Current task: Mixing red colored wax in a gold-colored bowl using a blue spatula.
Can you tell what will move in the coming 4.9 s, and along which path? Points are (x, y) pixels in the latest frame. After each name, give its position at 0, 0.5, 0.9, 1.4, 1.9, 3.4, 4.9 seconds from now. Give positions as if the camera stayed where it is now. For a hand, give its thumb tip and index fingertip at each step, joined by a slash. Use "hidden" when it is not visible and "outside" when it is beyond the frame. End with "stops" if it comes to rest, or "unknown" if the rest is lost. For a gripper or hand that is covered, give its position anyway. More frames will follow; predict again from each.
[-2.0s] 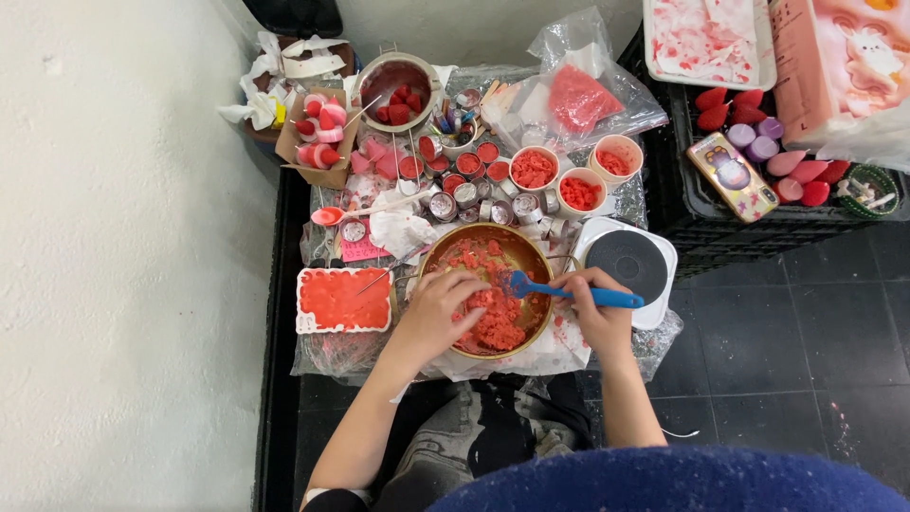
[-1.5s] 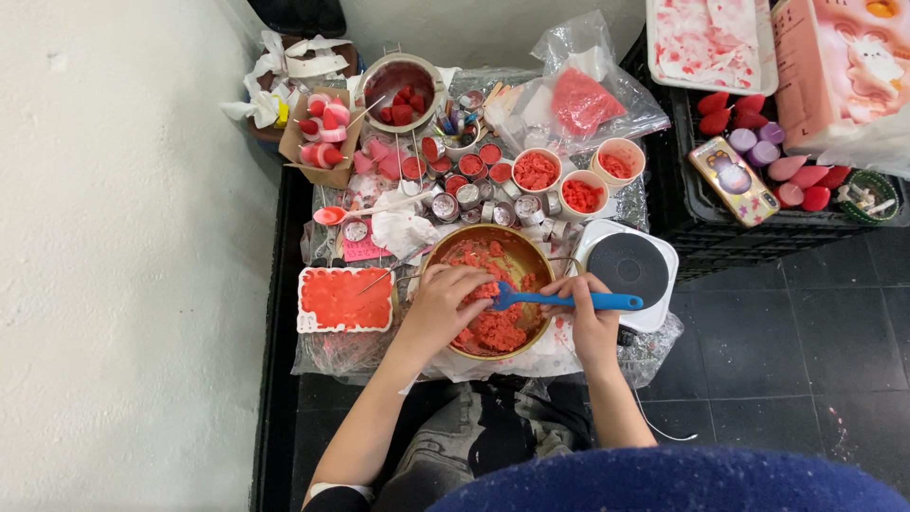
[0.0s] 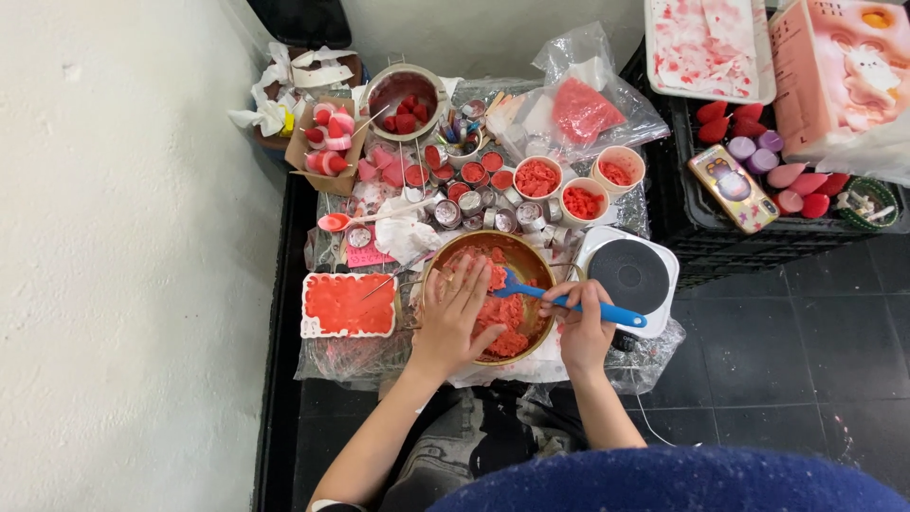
blue spatula: (569, 302) (566, 303) (561, 308) (562, 310) (541, 315) (517, 331) (561, 287)
left hand: (506, 326)/(483, 266) (498, 319)/(482, 263) (511, 320)/(496, 263) (482, 304)/(473, 259) (461, 298)/(460, 292) (462, 299)/(451, 299) (458, 296)/(452, 278)
right hand: (592, 285)/(575, 304) (584, 289)/(570, 308) (574, 294)/(558, 311) (566, 297)/(556, 312) (534, 320)/(536, 322) (522, 322)/(522, 336) (561, 257)/(560, 304)

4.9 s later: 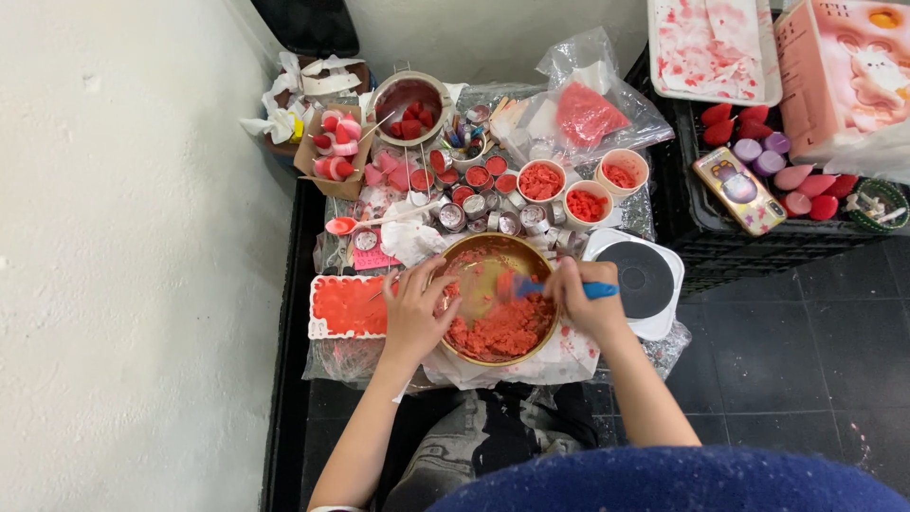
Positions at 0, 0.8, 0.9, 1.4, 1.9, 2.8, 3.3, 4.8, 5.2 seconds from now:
blue spatula: (560, 289) (565, 275) (559, 274) (528, 289) (550, 282) (568, 260) (584, 305) (519, 337) (535, 311)
crumbly red wax: (503, 326) (508, 324) (507, 324) (501, 325) (501, 324) (508, 319) (503, 322) (483, 300) (480, 295)
left hand: (459, 299)/(453, 282) (443, 295)/(450, 288) (445, 295)/(451, 290) (458, 299)/(452, 295) (451, 300)/(456, 287) (479, 372)/(451, 265) (479, 367)/(428, 258) (483, 365)/(441, 266) (484, 366)/(439, 267)
right hand: (559, 259)/(559, 305) (575, 263)/(565, 280) (580, 251)/(565, 270) (530, 280)/(535, 285) (530, 278)/(530, 290) (553, 265)/(559, 258) (566, 295)/(579, 307) (524, 349)/(516, 340) (532, 300)/(529, 309)

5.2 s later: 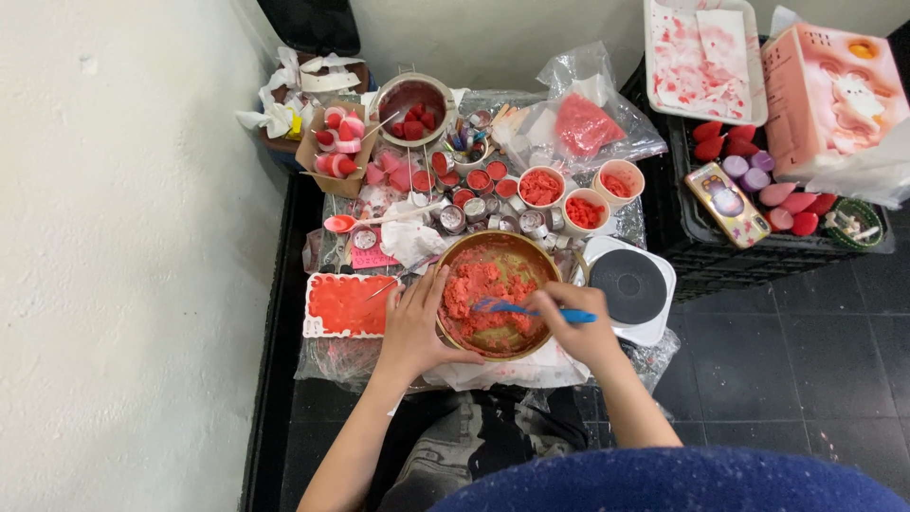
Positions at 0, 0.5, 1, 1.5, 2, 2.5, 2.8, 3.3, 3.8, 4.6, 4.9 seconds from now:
blue spatula: (535, 311) (490, 346) (508, 309) (516, 315) (539, 268) (526, 295) (599, 275) (537, 306) (509, 321) (537, 295) (529, 310)
right hand: (533, 301)/(529, 310) (494, 358)/(495, 355) (508, 297)/(511, 306) (518, 323)/(520, 325) (538, 250)/(534, 262) (520, 296)/(525, 297) (614, 240)/(594, 265) (545, 282)/(533, 296) (503, 331)/(512, 336) (541, 271)/(532, 284) (538, 302)/(530, 311)

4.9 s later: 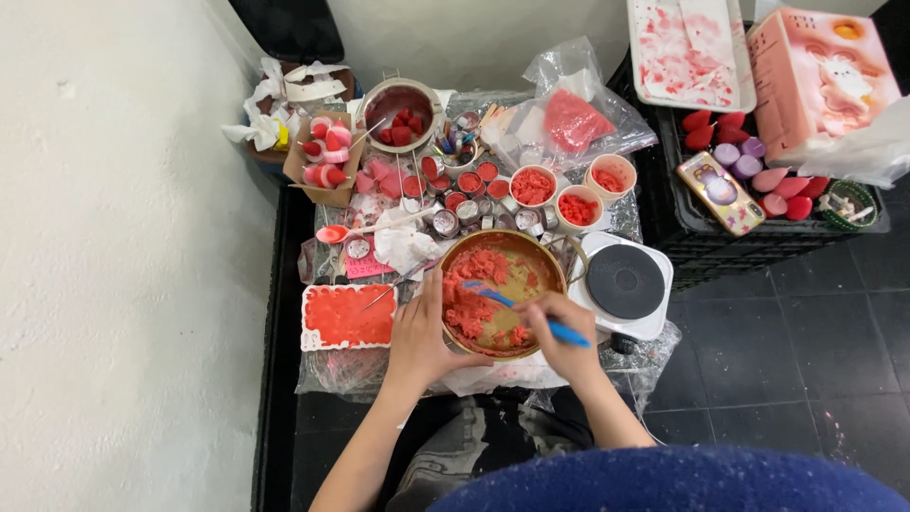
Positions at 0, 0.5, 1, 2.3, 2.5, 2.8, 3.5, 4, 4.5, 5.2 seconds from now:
blue spatula: (525, 311) (549, 311) (540, 338) (529, 334) (527, 333) (526, 332) (525, 331) (525, 331) (526, 332) (525, 339)
left hand: (491, 367)/(431, 269) (487, 372)/(434, 271) (483, 371)/(432, 272) (469, 327)/(476, 286) (466, 317)/(472, 285) (467, 316)/(468, 293) (455, 305)/(463, 292) (460, 303)/(458, 286) (465, 322)/(465, 292) (463, 321)/(468, 296)
right hand: (533, 303)/(526, 312) (547, 302)/(538, 310) (526, 326)/(525, 346) (515, 351)/(519, 333) (514, 352)/(518, 334) (515, 349)/(517, 333) (515, 346)/(516, 331) (515, 348)/(516, 333) (528, 380)/(528, 339) (527, 328)/(523, 302)

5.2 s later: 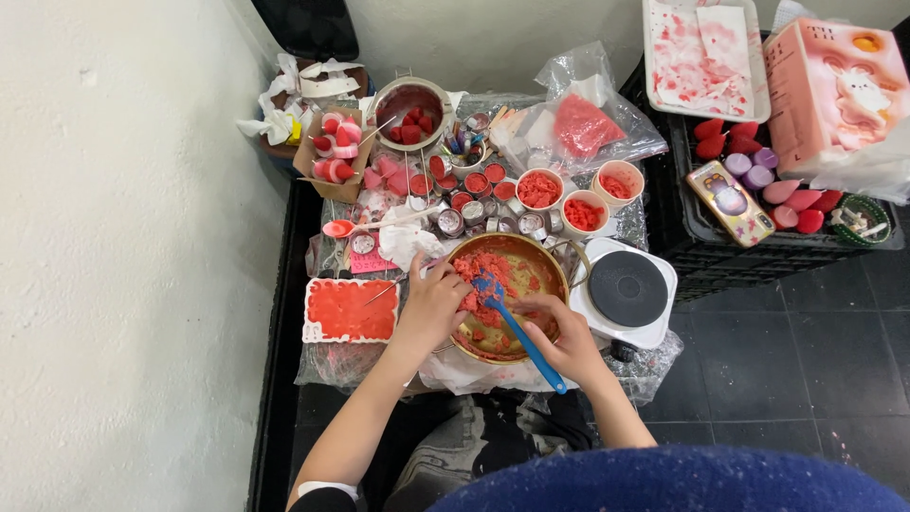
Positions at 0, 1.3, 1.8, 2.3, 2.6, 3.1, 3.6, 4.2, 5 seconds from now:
left hand: (463, 316)/(469, 291) (508, 322)/(503, 271) (494, 308)/(485, 271) (504, 315)/(501, 276) (494, 312)/(500, 286) (508, 333)/(514, 292) (466, 308)/(466, 290) (493, 338)/(483, 284) (453, 298)/(453, 293)
right hand: (526, 326)/(523, 299) (521, 262)/(488, 276) (533, 253)/(533, 289) (545, 257)/(489, 260) (538, 262)/(486, 265) (537, 264)/(488, 266) (534, 264)/(532, 246) (518, 294)/(511, 281) (509, 298)/(497, 280)

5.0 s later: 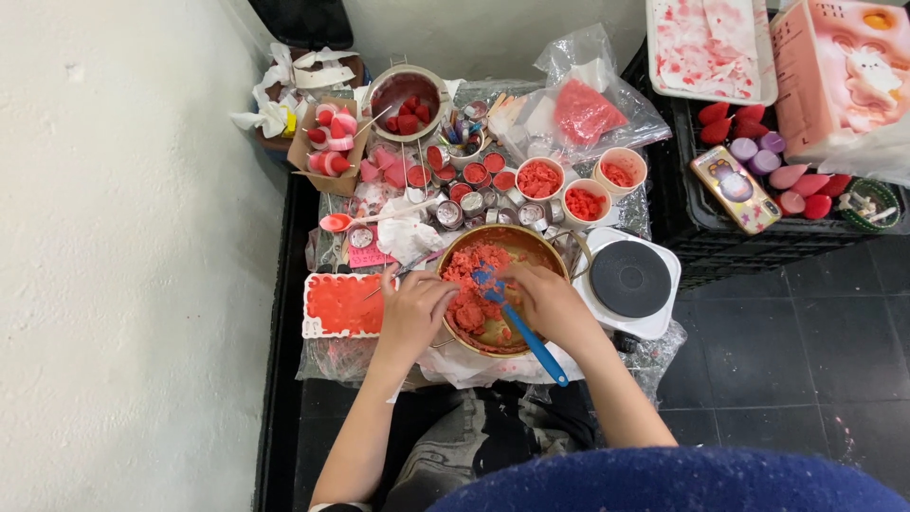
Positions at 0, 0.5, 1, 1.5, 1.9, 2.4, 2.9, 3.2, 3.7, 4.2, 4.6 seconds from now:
blue spatula: (519, 326) (513, 332) (599, 285) (539, 280) (532, 259) (551, 271) (546, 287) (541, 287) (523, 292) (529, 293) (559, 284)
left hand: (455, 294)/(455, 288) (458, 291)/(453, 288) (444, 289)/(451, 276) (446, 295)/(451, 269) (454, 300)/(442, 254) (455, 310)/(442, 264) (459, 323)/(442, 259) (459, 301)/(440, 254) (435, 285)/(432, 255) (483, 322)/(441, 252) (484, 321)/(440, 252)
right hand: (512, 294)/(500, 275) (524, 344)/(502, 335) (582, 277)/(578, 280) (529, 280)/(529, 277) (529, 250)/(522, 250) (549, 265)/(544, 266) (552, 284)/(538, 286) (560, 283)/(538, 284) (535, 274)/(519, 290) (541, 272)/(528, 287) (575, 266)/(561, 281)

